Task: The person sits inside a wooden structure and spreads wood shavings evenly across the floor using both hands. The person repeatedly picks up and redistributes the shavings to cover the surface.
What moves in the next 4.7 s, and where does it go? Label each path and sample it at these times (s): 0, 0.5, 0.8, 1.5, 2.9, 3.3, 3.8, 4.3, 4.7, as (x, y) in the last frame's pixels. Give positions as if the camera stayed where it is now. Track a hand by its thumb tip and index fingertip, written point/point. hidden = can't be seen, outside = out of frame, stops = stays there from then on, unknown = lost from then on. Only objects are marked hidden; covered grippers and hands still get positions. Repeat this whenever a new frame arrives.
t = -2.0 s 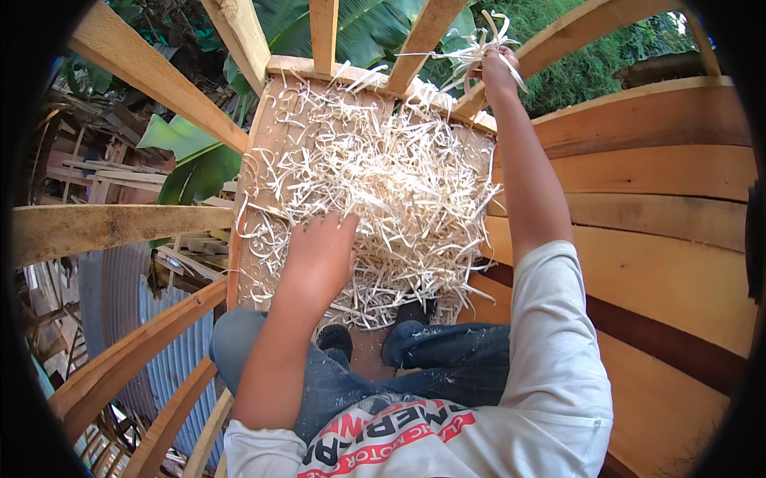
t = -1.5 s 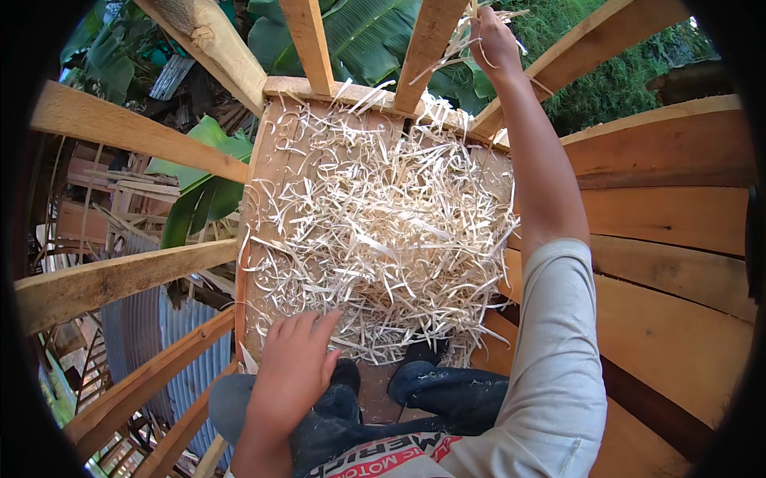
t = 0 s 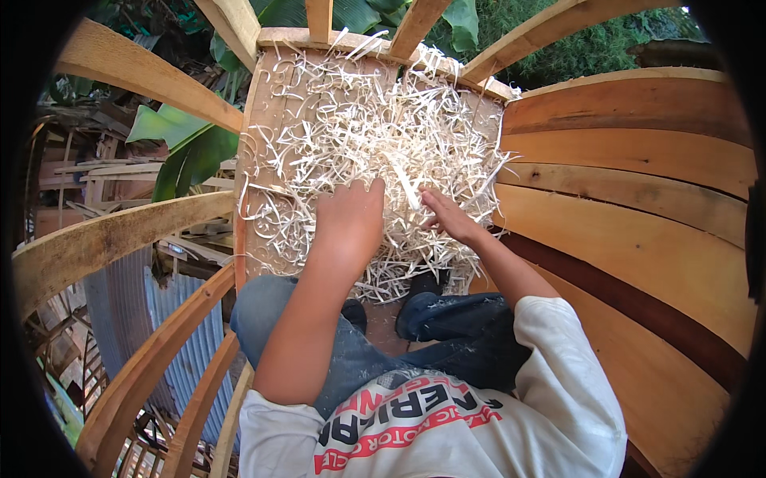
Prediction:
handful of wood shavings: hidden hidden (404, 181) (561, 162) (494, 192) (492, 185) (469, 33) (463, 39) hidden
left hand: (374, 220)/(371, 189) (355, 209)/(352, 180) (356, 213)/(352, 182) (405, 209)/(390, 212) (447, 179)/(458, 165) (444, 200)/(453, 169) (368, 241)/(356, 192) (357, 284)/(339, 236) (381, 261)/(373, 215)
right hand: (421, 194)/(422, 191) (379, 191)/(403, 149) (396, 192)/(403, 180) (576, 172)/(575, 159) (526, 181)/(502, 173) (499, 190)/(494, 178) (462, 34)/(474, 38) (463, 2)/outside (433, 152)/(446, 118)

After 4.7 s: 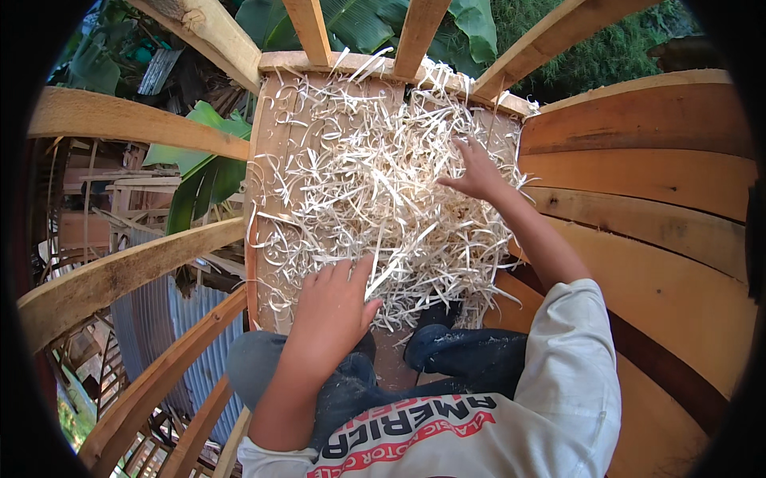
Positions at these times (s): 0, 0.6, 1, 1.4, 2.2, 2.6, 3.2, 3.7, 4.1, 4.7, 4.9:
handful of wood shavings: hidden (473, 211) (556, 177) (477, 221) hidden hidden hidden hidden hidden hidden hidden
handful of wood shavings: hidden hidden hidden hidden hidden hidden (486, 198) (526, 234) (474, 245) (476, 254) (564, 210)
left hand: (374, 304)/(366, 258) (388, 265)/(377, 221) (418, 256)/(413, 190) (400, 264)/(386, 202) (392, 259)/(381, 227) (369, 253)/(356, 218) (366, 252)/(352, 219) (434, 268)/(441, 230) (441, 264)/(426, 229) (460, 279)/(449, 229) (435, 250)/(422, 240)
right hand: (442, 178)/(457, 140) (466, 223)/(473, 214) (553, 205)/(552, 186) (464, 226)/(459, 224) (477, 218)/(498, 179) (427, 268)/(444, 231) (485, 214)/(494, 208) (541, 243)/(541, 236) (488, 255)/(486, 244) (491, 262)/(483, 251) (549, 228)/(539, 224)

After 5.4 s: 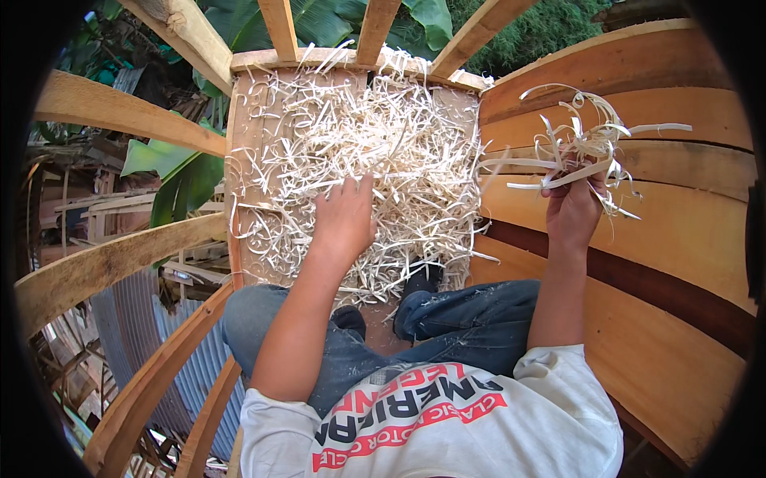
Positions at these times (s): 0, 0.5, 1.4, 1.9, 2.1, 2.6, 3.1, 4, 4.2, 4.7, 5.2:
handful of wood shavings: (583, 149) (558, 140) (442, 10) hidden hidden hidden hidden hidden hidden hidden hidden
few wood shaving strips: hidden hidden hidden hidden hidden (402, 187) (442, 170) (540, 143) hidden hidden hidden
left hand: (378, 219)/(369, 183) (407, 203)/(388, 209) (360, 259)/(347, 235) (374, 293)/(360, 268) (369, 287)/(357, 261) (364, 267)/(352, 241) (382, 210)/(365, 159) (400, 179)/(394, 195) (391, 185)/(382, 193) (339, 207)/(321, 184) (332, 207)/(320, 174)
right hand: (578, 158)/(572, 148) (558, 154)/(549, 144) (439, 19)/(437, 21) (413, 45)/(420, 48) (399, 116)/(393, 110) (407, 198)/(406, 186) (453, 170)/(451, 166) (529, 144)/(535, 126) (469, 195)/(487, 151) (380, 217)/(388, 175) (380, 197)/(386, 201)

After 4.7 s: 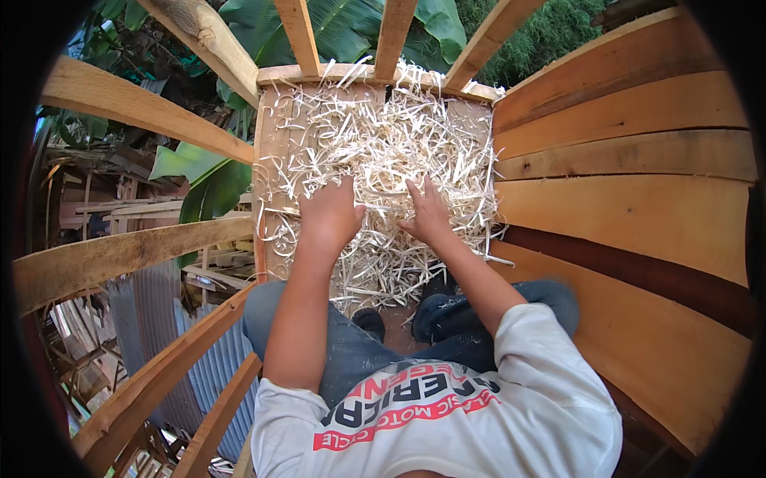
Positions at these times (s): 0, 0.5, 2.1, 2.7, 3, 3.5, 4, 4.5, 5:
bunch of wood shaving strips: hidden (394, 189) (518, 152) (568, 156) (421, 175) (429, 195) outside hidden hidden
left hand: (361, 209)/(345, 189) (355, 209)/(344, 179) (424, 183)/(428, 192) (367, 147)/(371, 156) (399, 163)/(405, 170) (404, 187)/(407, 185) (349, 240)/(329, 211) (365, 234)/(351, 208) (370, 210)/(357, 179)
right hand: (401, 222)/(408, 182) (400, 202)/(406, 206) (533, 143)/(517, 162) (529, 148)/(529, 162) (427, 215)/(424, 181) (414, 184)/(414, 187) (440, 5)/(460, 3) (389, 213)/(400, 167) (434, 199)/(434, 191)

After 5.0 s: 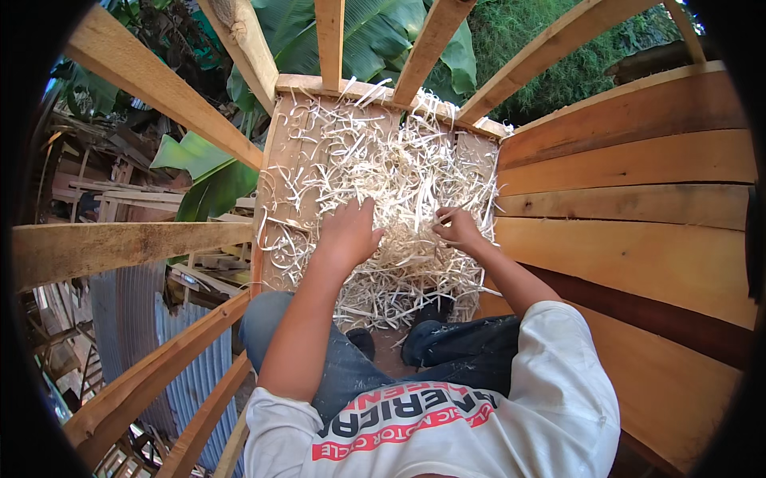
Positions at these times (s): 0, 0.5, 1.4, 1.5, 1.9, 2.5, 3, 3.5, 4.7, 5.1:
bunch of wood shaving strips: (431, 219) (491, 223) (476, 28) (461, 45) hidden hidden hidden hidden hidden hidden
bunch of wood shaving strips: hidden hidden hidden hidden hidden (472, 217) (500, 202) (512, 187) hidden hidden
handful of wood shavings: hidden hidden hidden hidden hidden hidden hidden hidden (427, 244) (450, 207)
left hand: (380, 234)/(370, 202) (422, 214)/(416, 201) (369, 276)/(359, 250) (372, 280)/(362, 253) (377, 263)/(369, 238) (420, 239)/(413, 189) (451, 243)/(442, 234) (370, 248)/(370, 245) (379, 225)/(369, 223) (432, 219)/(427, 223)
right hand: (437, 229)/(438, 221) (509, 227)/(507, 218) (477, 38)/(486, 29) (454, 81)/(460, 64) (462, 261)/(462, 233) (474, 219)/(473, 217) (517, 195)/(512, 191) (500, 196)/(496, 193) (437, 252)/(432, 246) (467, 202)/(459, 194)

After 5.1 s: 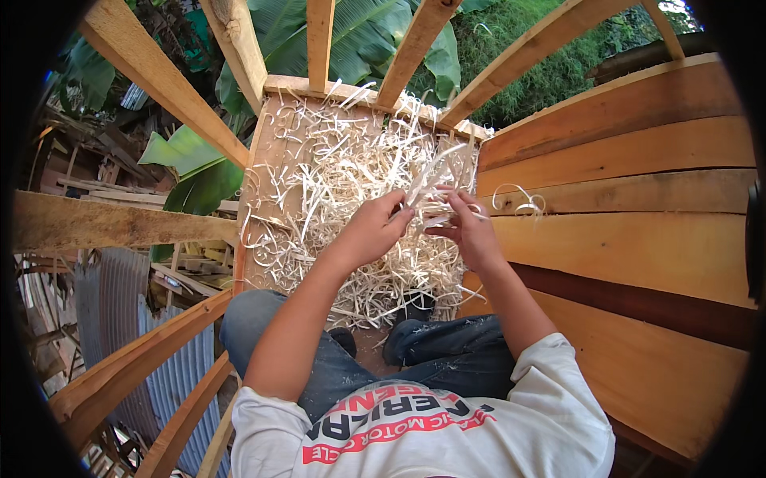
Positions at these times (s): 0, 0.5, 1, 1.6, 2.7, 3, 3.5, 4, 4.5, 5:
handful of wood shavings: (431, 201) (442, 204) (458, 46) hidden hidden hidden hidden hidden hidden hidden
handful of wood shavings: hidden hidden hidden (399, 245) (444, 194) (431, 216) (447, 88) hidden hidden hidden
handful of wood shavings: hidden hidden hidden hidden hidden hidden hidden hidden (396, 251) (423, 173)
left hand: (413, 212)/(407, 216) (406, 244)/(391, 213) (365, 251)/(349, 221) (360, 247)/(345, 224) (398, 223)/(391, 227) (395, 225)/(385, 223) (360, 250)/(348, 216) (362, 260)/(353, 231) (374, 260)/(367, 220) (402, 238)/(396, 200)
right hand: (448, 197)/(440, 190) (426, 216)/(424, 210) (452, 58)/(479, 53) (401, 260)/(404, 240) (454, 190)/(452, 192) (432, 223)/(432, 222) (457, 89)/(463, 96) (381, 232)/(388, 194) (400, 252)/(400, 252) (430, 163)/(429, 166)

